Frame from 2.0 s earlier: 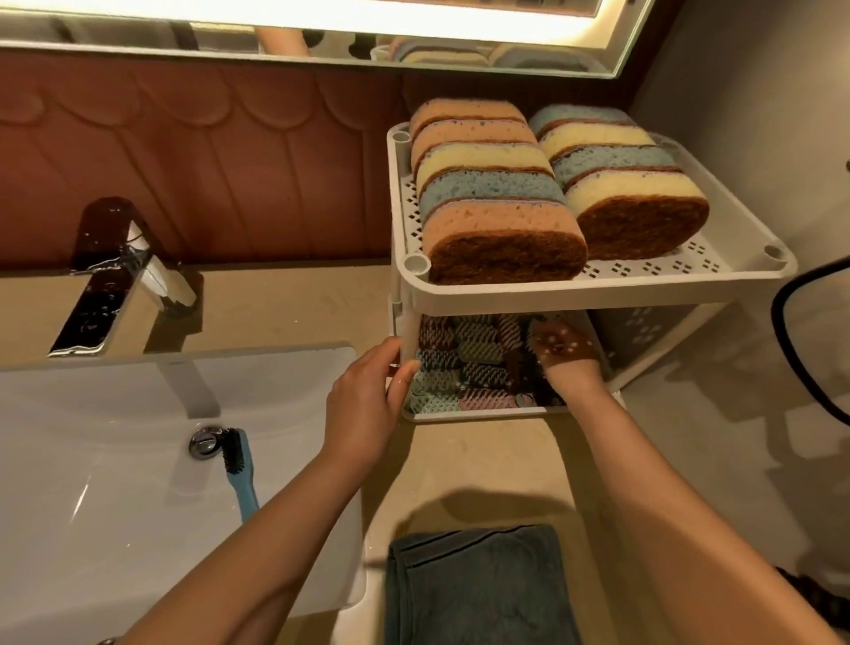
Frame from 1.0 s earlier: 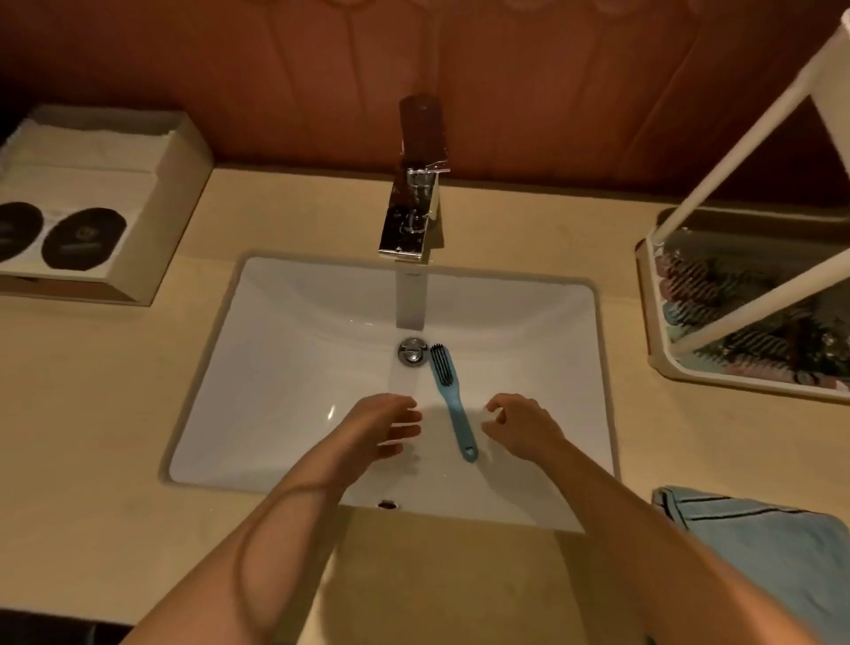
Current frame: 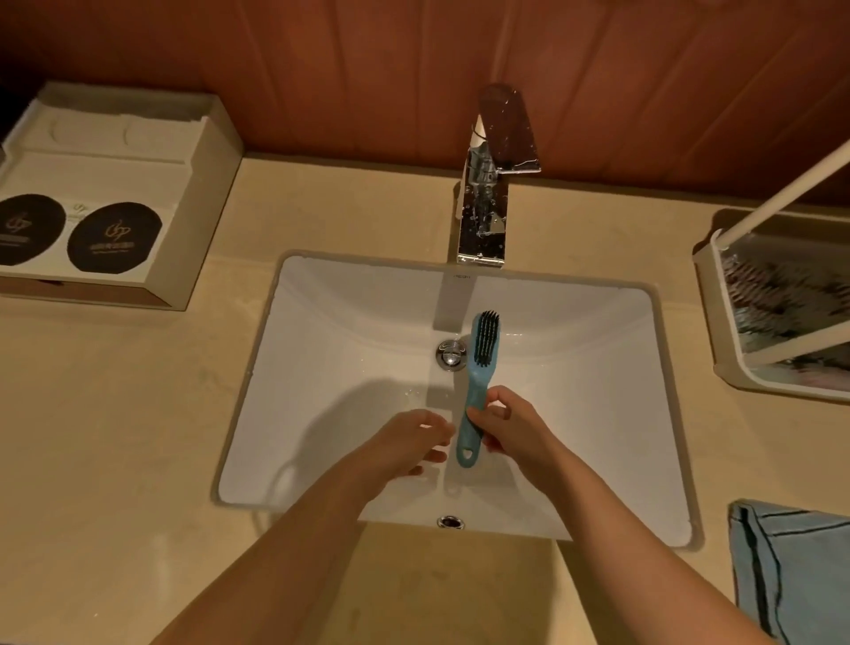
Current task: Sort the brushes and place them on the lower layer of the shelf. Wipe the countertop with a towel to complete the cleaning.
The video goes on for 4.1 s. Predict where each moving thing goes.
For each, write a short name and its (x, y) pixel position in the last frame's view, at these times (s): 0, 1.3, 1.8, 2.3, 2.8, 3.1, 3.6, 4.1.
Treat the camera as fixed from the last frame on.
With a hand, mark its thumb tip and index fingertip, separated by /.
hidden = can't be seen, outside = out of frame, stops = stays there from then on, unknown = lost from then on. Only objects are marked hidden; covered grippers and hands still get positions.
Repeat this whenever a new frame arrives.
blue brush with black bristles: (477, 388) outside outside outside outside outside stops
blue-gray striped towel: (801, 579) (801, 579) (801, 579) (801, 579) (801, 579) (801, 579) (798, 605) (758, 583)
left hand: (454, 425)/(456, 428) (842, 416)/(808, 383) outside outside/(843, 305) outside/(849, 303) outside/(807, 318) (816, 541)/(800, 486) (812, 612)/(768, 529)
right hand: (468, 411)/(472, 411) outside outside outside outside outside outside outside

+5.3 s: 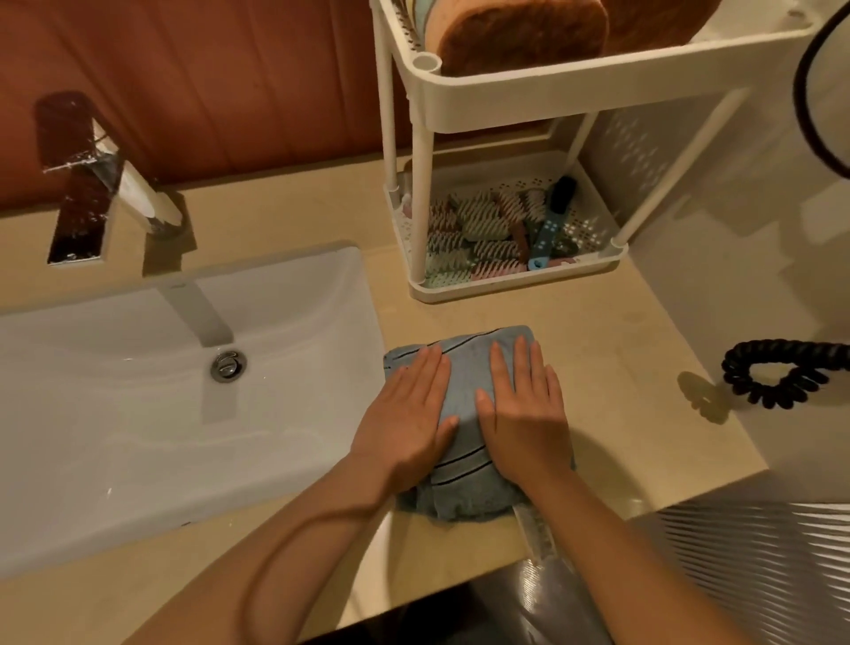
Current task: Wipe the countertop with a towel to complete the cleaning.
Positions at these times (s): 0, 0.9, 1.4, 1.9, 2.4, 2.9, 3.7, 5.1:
blue-gray striped towel: (469, 423) (408, 515) (383, 526) (315, 540) (134, 599) outside outside outside
left hand: (461, 406)/(445, 347) (377, 531)/(364, 472) (335, 551)/(325, 469) (269, 572)/(251, 506) outside/(29, 569) outside outside outside
right hand: (484, 384)/(502, 353) (417, 490)/(445, 467) (380, 548)/(388, 458) (299, 573)/(313, 482) outside/(113, 560) outside outside outside

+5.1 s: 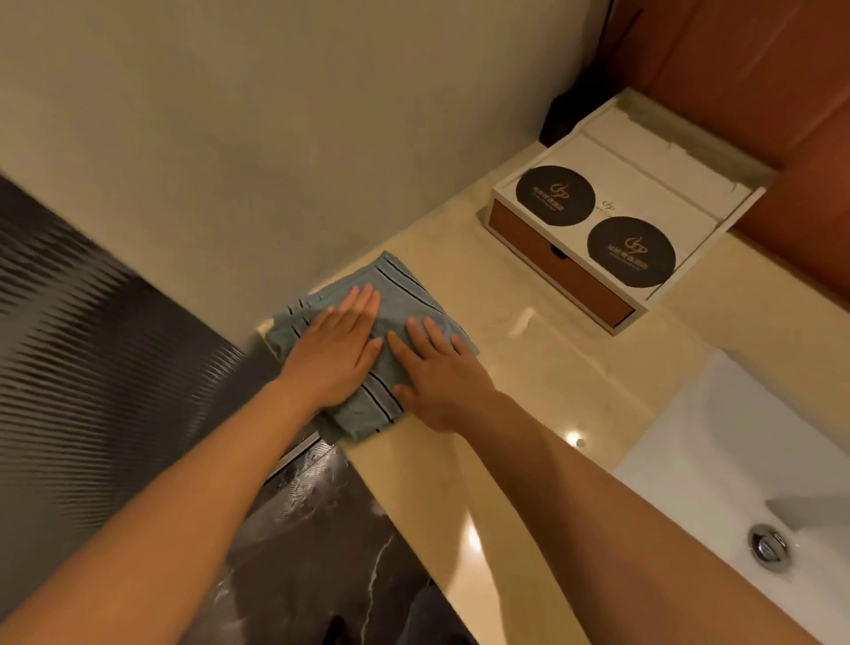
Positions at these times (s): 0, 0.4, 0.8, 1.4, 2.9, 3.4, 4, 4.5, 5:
blue-gray striped towel: (375, 346) (452, 302) (495, 365) (523, 503) (548, 404) (618, 427) (707, 356) (729, 318) (743, 299)
left hand: (378, 332)/(374, 285) (460, 289)/(456, 249) (511, 360)/(496, 311) (545, 501)/(509, 428) (560, 412)/(571, 364) (640, 437)/(636, 387) (736, 357)/(747, 311) (763, 311)/(766, 265) (780, 288)/(788, 249)
right hand: (392, 380)/(389, 326) (470, 329)/(471, 282) (518, 402)/(516, 349) (572, 559)/(541, 481) (611, 448)/(619, 447) (694, 456)/(702, 459) (792, 371)/(809, 373) (816, 331)/(838, 318) (807, 297)/(843, 264)

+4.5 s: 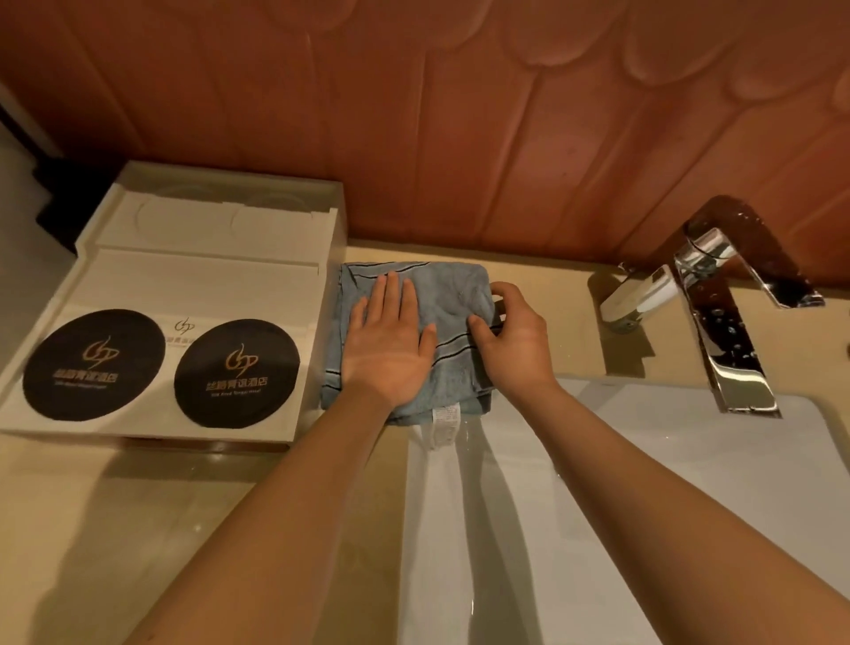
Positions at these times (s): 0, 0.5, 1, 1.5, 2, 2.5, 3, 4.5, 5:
blue-gray striped towel: (412, 340) (413, 310) (416, 307) (490, 327) (532, 360) (565, 386) (696, 385) (699, 333) (779, 376)
left hand: (429, 318)/(405, 270) (430, 283)/(413, 242) (404, 272)/(393, 234) (497, 302)/(475, 259) (538, 349)/(523, 299) (570, 391)/(565, 331) (701, 405)/(671, 350) (713, 303)/(689, 268) (792, 346)/(759, 313)
right hand: (473, 313)/(479, 289) (451, 280)/(454, 235) (433, 280)/(446, 244) (510, 308)/(522, 269) (557, 357)/(570, 315) (592, 398)/(609, 344) (737, 413)/(724, 355) (735, 307)/(728, 277) (807, 359)/(795, 323)

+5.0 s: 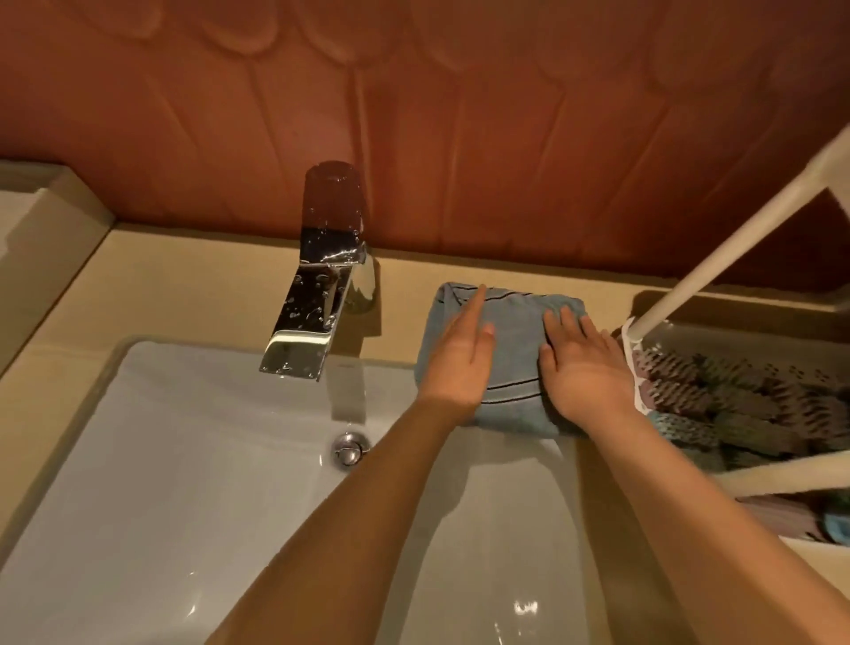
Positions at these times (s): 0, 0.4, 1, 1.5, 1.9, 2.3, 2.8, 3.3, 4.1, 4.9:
blue-gray striped towel: (509, 359) (503, 359) (514, 356) (529, 425) (542, 523) outside outside outside outside outside
left hand: (491, 324)/(483, 292) (426, 384)/(397, 382) (487, 384)/(472, 384) (490, 457)/(480, 429) (491, 508)/(491, 507) outside/(519, 616) outside outside outside outside
right hand: (542, 342)/(549, 306) (481, 326)/(502, 289) (490, 319)/(514, 271) (504, 385)/(535, 332) (508, 478)/(531, 409) (562, 616)/(554, 512) outside/(679, 616) outside outside outside/(669, 603)

